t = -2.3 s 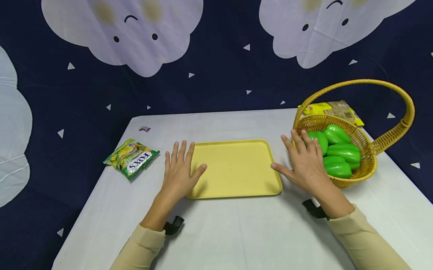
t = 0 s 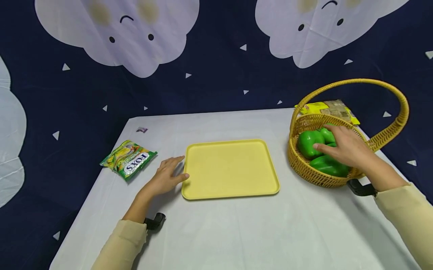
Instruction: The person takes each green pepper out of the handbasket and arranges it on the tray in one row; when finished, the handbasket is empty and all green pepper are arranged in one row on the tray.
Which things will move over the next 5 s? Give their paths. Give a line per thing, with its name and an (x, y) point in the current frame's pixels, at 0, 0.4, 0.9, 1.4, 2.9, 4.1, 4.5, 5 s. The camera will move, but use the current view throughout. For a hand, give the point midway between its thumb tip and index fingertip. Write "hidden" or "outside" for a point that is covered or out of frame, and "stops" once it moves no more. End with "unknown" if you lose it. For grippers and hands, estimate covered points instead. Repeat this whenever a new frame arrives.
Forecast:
green bell pepper: (311, 143) (311, 143) (311, 143) (311, 143) (305, 140) (304, 139) (304, 139) (311, 132)
right hand: (320, 135) (320, 132) (315, 130) (311, 129) (303, 132) (304, 132) (305, 132) (311, 125)

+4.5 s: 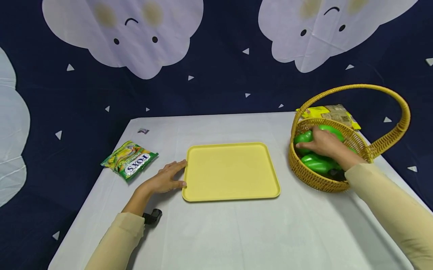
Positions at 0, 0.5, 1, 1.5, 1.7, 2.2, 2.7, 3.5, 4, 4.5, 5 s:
green bell pepper: (306, 143) (313, 136) (319, 133) (307, 137) (294, 139) (260, 148) (234, 161) (212, 167) (203, 169) (197, 168) (194, 168)
right hand: (306, 136) (313, 129) (319, 124) (309, 133) (296, 136) (263, 147) (238, 159) (216, 166) (207, 166) (200, 165) (197, 165)

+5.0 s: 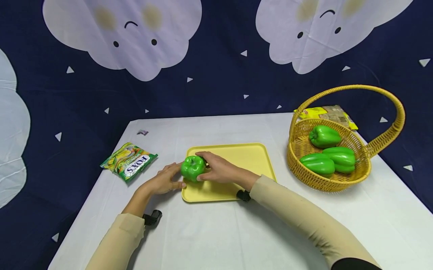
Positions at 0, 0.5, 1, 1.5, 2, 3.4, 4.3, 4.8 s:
right hand: (197, 166) (205, 163) (231, 153) (264, 150) (290, 151) (319, 158) (315, 161) (317, 163)

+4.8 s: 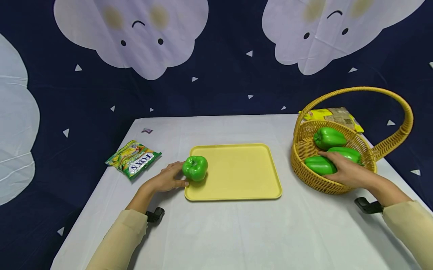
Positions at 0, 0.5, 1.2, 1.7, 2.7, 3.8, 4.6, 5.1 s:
green bell pepper: (321, 165) (321, 163) (323, 154) (316, 148) (271, 154) (242, 164) (227, 166) (223, 168)
right hand: (321, 165) (322, 161) (325, 152) (319, 144) (270, 151) (241, 162) (227, 166) (223, 166)

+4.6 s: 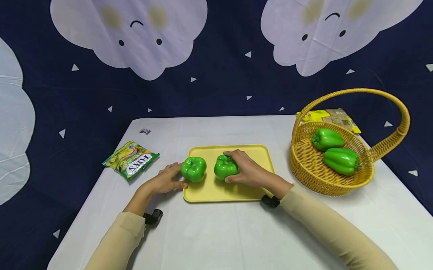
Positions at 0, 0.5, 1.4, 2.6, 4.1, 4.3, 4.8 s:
right hand: (225, 167) (222, 167) (218, 167) (222, 164) (298, 140) (312, 141) (332, 144)

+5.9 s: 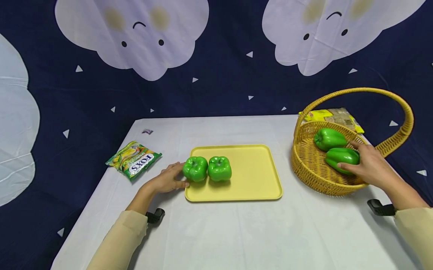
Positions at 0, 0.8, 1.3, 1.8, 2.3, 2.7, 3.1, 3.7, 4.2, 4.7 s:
green bell pepper: (342, 160) (338, 160) (336, 160) (335, 159) (333, 151) (324, 149) (311, 148) (283, 156) (266, 160) (254, 163)
right hand: (344, 152) (342, 153) (339, 158) (339, 158) (337, 150) (328, 146) (313, 147) (283, 152) (264, 157) (250, 162)

